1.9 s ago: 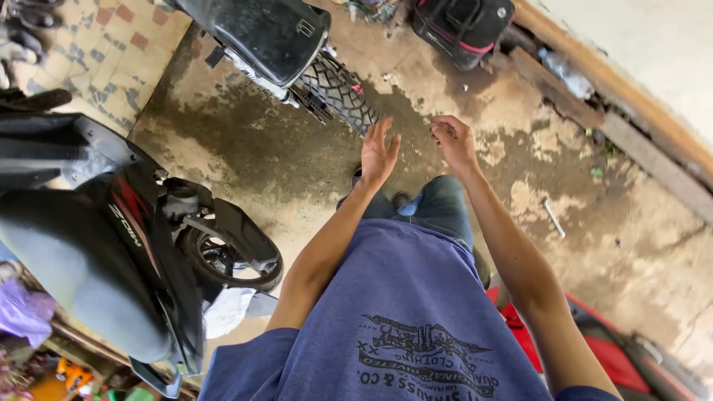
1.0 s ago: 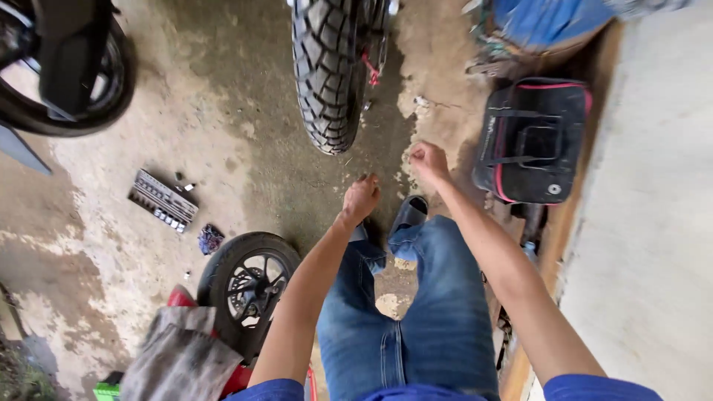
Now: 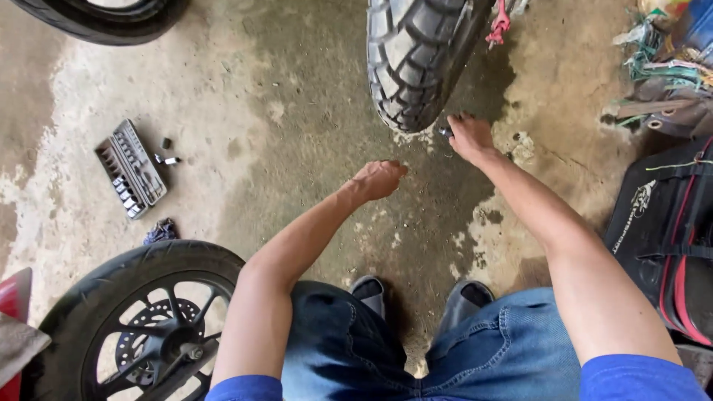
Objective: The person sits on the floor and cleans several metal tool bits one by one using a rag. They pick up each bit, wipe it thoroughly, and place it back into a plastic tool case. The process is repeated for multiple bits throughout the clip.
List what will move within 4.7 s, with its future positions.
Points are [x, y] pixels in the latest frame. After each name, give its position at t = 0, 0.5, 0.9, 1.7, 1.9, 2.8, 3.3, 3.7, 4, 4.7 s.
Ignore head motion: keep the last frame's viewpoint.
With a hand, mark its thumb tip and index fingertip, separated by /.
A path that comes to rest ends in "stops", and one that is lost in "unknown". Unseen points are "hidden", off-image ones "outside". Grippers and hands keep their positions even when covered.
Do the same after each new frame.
short chrome socket: [444, 131] [439, 137] [439, 136] [395, 158] [392, 158] [387, 170] [312, 130] hidden hidden hidden
left hand: [393, 180]/[403, 176] [389, 190]/[397, 184] [385, 181]/[393, 178] [389, 155]/[387, 155] [384, 159]/[383, 156] [352, 153]/[350, 148] [290, 139]/[301, 112] unknown
right hand: [452, 137]/[454, 124] [440, 148]/[441, 129] [439, 143]/[441, 131] [395, 172]/[389, 151] [391, 173]/[388, 150] [391, 182]/[384, 162] [322, 160]/[313, 114] unknown

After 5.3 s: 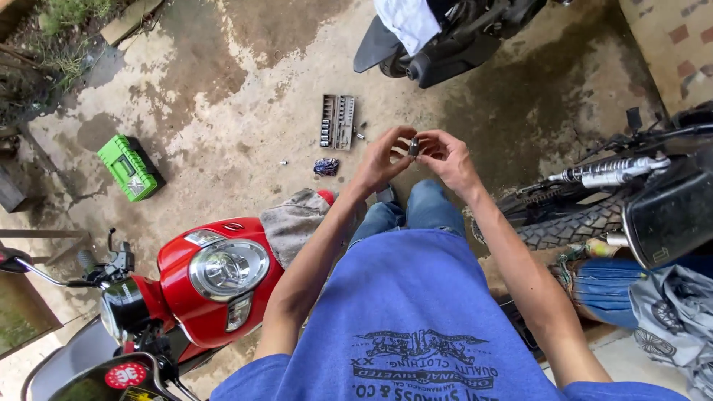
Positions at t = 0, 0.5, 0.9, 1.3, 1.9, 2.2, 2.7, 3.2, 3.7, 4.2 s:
short chrome socket: [413, 147] [383, 29] outside outside outside outside [243, 6] [258, 52] [275, 110] [304, 144]
left hand: [413, 158]/[416, 130] [382, 44]/[386, 13] outside outside outside outside [240, 10]/[260, 14] [255, 52]/[269, 59] [272, 109]/[280, 115] [304, 124]/[308, 131]
right hand: [414, 160]/[414, 134] [384, 49]/[386, 19] outside outside outside outside [233, 8]/[255, 14] [255, 51]/[270, 57] [274, 106]/[282, 112] [303, 141]/[305, 144]

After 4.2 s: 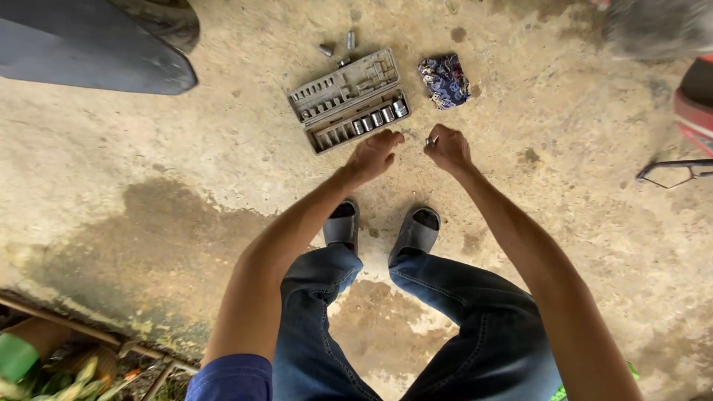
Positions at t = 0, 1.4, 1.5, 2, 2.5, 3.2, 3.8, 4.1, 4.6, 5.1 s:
short chrome socket: [430, 141] hidden hidden [430, 106] [430, 106] [430, 106] hidden hidden hidden hidden
long chrome socket: [351, 40] [351, 40] [351, 40] [351, 40] [351, 40] [389, 69] [406, 106] [417, 108] [437, 112] [456, 116]
blue patterned rag: [443, 81] [443, 81] [443, 81] [440, 80] [444, 67] [442, 74] [416, 113] [422, 119] [454, 131] [483, 118]
left hand: [393, 157]/[402, 142] [334, 122]/[340, 114] [343, 113]/[343, 111] [338, 89]/[346, 86] [347, 53]/[351, 34] [390, 82]/[391, 65] [406, 124]/[409, 107] [414, 128]/[417, 112] [445, 119]/[448, 110] [460, 127]/[459, 115]
right hand: [426, 145]/[429, 141] [402, 115]/[405, 107] [412, 104]/[411, 100] [444, 89]/[446, 69] [457, 78]/[450, 62] [449, 76]/[447, 64] [417, 104]/[415, 104] [420, 110]/[425, 115] [453, 130]/[455, 121] [483, 109]/[485, 107]

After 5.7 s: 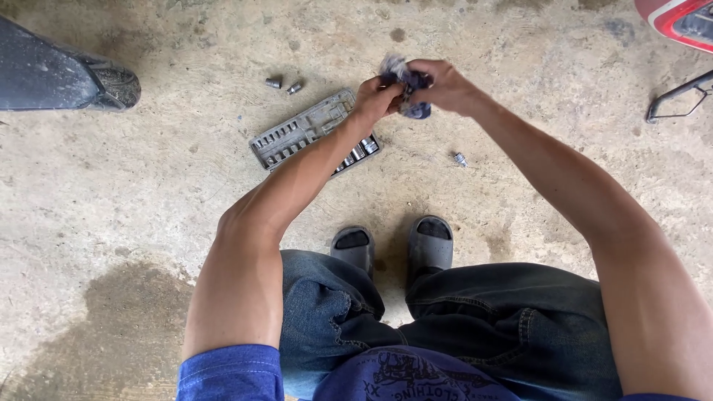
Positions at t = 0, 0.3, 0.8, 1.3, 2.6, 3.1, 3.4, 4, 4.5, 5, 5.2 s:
long chrome socket: [405, 89] [398, 93] [387, 100] hidden [372, 79] [375, 75] [377, 73] hidden hidden hidden [370, 81]
blue patterned rag: [408, 88] [401, 98] [407, 71] [398, 80] [392, 89] [387, 80] [393, 75] [379, 84] [378, 87] [377, 87] [382, 82]
left hand: [403, 87]/[400, 81] [398, 97]/[401, 95] [385, 87]/[381, 84] [392, 86]/[392, 81] [373, 73]/[367, 69] [377, 83]/[377, 73] [382, 75]/[381, 70] [371, 83]/[367, 79] [371, 88]/[368, 78] stops
right hand: [412, 104]/[401, 78] [395, 113]/[405, 89] [413, 84]/[414, 70] [401, 72]/[398, 76] [390, 82]/[386, 74] [386, 77]/[381, 69] [391, 74]/[393, 64] [376, 86]/[375, 79] [377, 89]/[378, 82] [377, 88]/[377, 83] [382, 81]/[384, 78]

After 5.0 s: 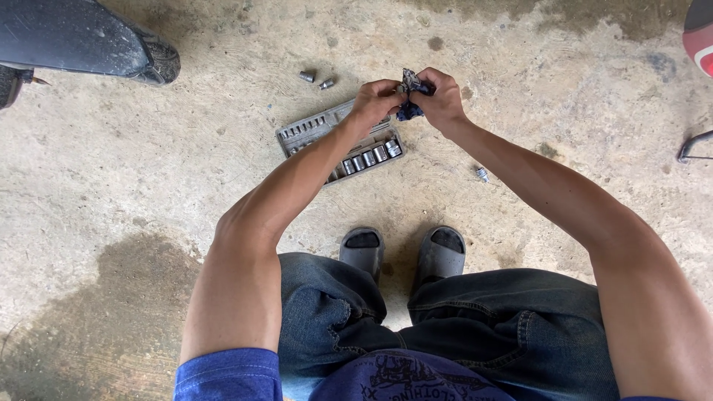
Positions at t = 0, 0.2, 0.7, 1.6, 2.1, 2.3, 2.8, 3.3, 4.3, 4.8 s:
right hand: [412, 95]/[413, 90] [417, 89]/[420, 86] [405, 95]/[406, 90] [402, 90]/[404, 83] [403, 91]/[404, 84] [408, 84]/[407, 77] [410, 83]/[409, 76] [410, 83]/[409, 78] [408, 86]/[402, 76] [416, 80]/[411, 75]

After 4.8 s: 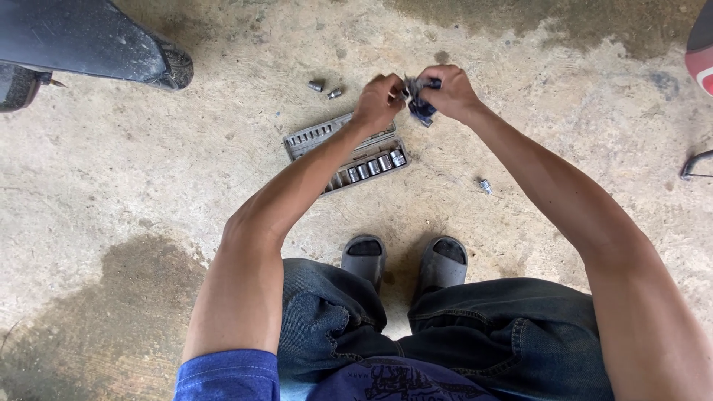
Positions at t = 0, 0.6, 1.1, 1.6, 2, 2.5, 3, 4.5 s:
blue patterned rag: [420, 98] [413, 91] [416, 87] [413, 89] [414, 94] [408, 99] [429, 82] [416, 90]
left hand: [403, 102]/[403, 94] [404, 89]/[404, 80] [409, 99]/[409, 86] [404, 86]/[401, 77] [403, 84]/[403, 76] [402, 83]/[395, 86] [406, 87]/[397, 85] [406, 99]/[407, 91]
right hand: [421, 94]/[417, 89] [417, 86]/[416, 82] [414, 84]/[414, 76] [403, 91]/[407, 83] [407, 91]/[407, 85] [402, 99]/[407, 93] [430, 81]/[433, 71] [417, 86]/[415, 82]

